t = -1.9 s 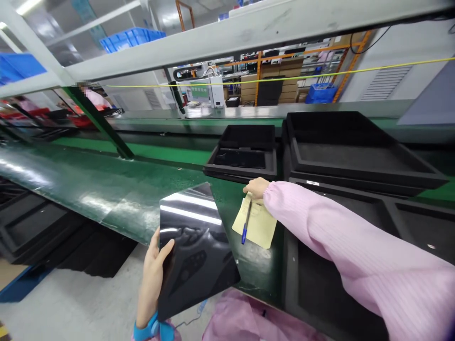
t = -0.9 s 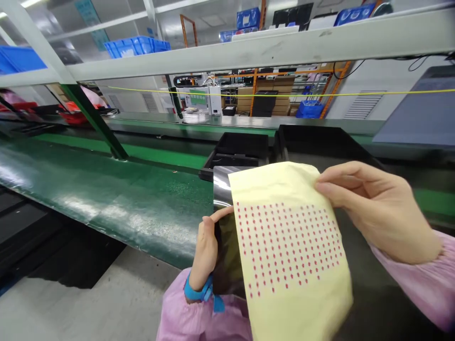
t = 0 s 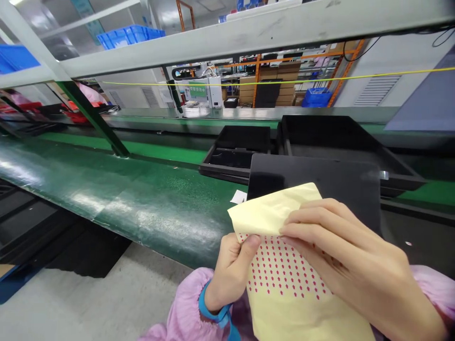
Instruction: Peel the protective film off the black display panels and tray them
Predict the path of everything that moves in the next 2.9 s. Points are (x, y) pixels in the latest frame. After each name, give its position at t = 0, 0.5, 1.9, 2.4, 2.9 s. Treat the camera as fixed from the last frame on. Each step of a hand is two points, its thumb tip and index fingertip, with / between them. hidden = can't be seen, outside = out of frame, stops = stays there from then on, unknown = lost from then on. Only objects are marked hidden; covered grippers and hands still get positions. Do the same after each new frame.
yellow sticker sheet: (288, 265) (288, 266) (216, 251) (214, 258) (192, 230)
black display panel: (316, 204) (298, 194) (239, 219) (240, 224) (210, 206)
left hand: (258, 233)/(278, 238) (258, 231)/(272, 242) (191, 234)/(198, 235) (187, 240)/(187, 239) (167, 212)/(170, 213)
right hand: (297, 233)/(286, 237) (294, 238)/(286, 243) (271, 194)/(264, 191) (272, 195)/(277, 207) unknown

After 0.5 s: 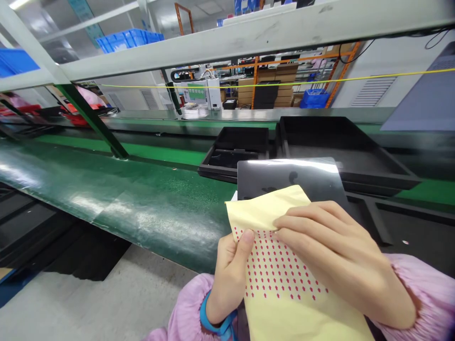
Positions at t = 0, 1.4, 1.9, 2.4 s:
yellow sticker sheet: (284, 265) (215, 252) (213, 258) (191, 231)
black display panel: (295, 194) (237, 220) (238, 224) (209, 207)
left hand: (256, 231)/(270, 242) (190, 235)/(197, 235) (186, 241)/(186, 240) (166, 213)/(169, 214)
right hand: (290, 237)/(282, 242) (268, 194)/(262, 191) (269, 195)/(274, 207) unknown

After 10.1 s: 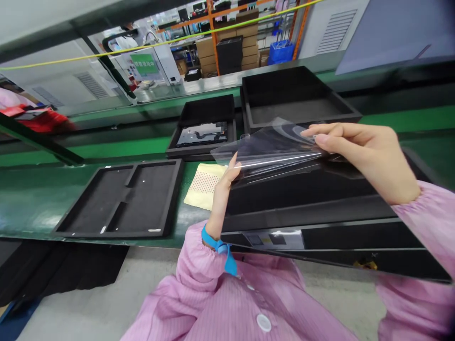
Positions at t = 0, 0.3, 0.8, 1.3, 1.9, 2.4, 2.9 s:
black display panel: (320, 208) (296, 206) (321, 202) (253, 215) (138, 186) (158, 195) (157, 198)
black display panel: hidden hidden hidden (312, 208) (290, 204) (292, 185) (295, 155)
left hand: (239, 166)/(243, 150) (248, 184)/(238, 148) (248, 222)/(235, 182) (209, 194)/(199, 171) (112, 176)/(110, 171) (153, 183)/(149, 179) (316, 259)/(288, 186)
right hand: (318, 140)/(328, 155) (331, 120)/(328, 128) unknown

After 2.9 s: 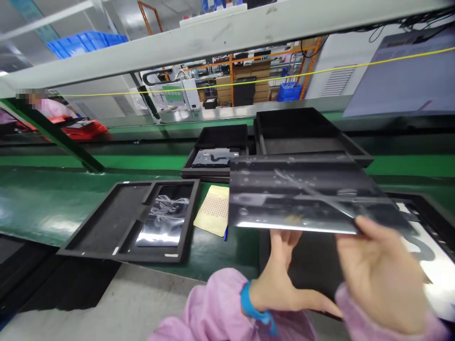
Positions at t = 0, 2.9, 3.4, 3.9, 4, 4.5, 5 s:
black display panel: (313, 194) (363, 219) (366, 224) (329, 237) (330, 235) (331, 259) (317, 268)
left hand: (341, 312)/(305, 223) (323, 256)/(282, 205) (306, 258)/(276, 209) (280, 253)/(245, 212) (272, 247)/(239, 208) (254, 204)/(257, 184) (244, 197)/(250, 177)

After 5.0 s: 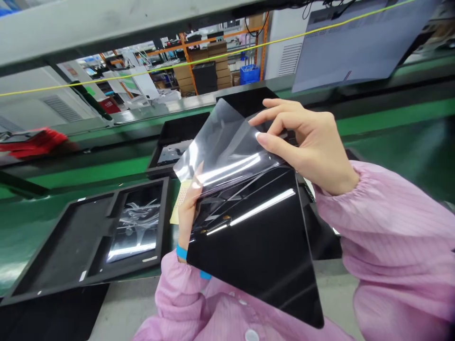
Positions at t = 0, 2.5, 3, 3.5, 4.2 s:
black display panel: (252, 227) (65, 236) (73, 213) stops
black display panel: (342, 172) (342, 172) (342, 172) (342, 188) (353, 206)
left hand: (202, 183)/(206, 163) (64, 218)/(59, 217) (126, 261)/(98, 262) (128, 238)/(112, 233) (257, 222)/(261, 208)

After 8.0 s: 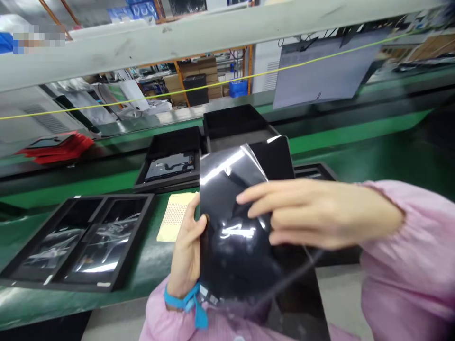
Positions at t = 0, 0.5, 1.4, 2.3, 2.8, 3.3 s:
black display panel: (256, 237) (247, 225) (229, 217) (106, 235) (108, 240) (113, 246)
black display panel: (297, 218) (297, 218) (297, 218) (297, 218) (305, 204) (294, 207)
left hand: (206, 215)/(197, 193) (198, 199)/(194, 182) (195, 196)/(186, 173) (128, 237)/(125, 224) (136, 241)/(133, 240) (155, 229)/(151, 224)
right hand: (277, 243)/(282, 239) (251, 168)/(265, 175) (245, 153)/(252, 162) unknown

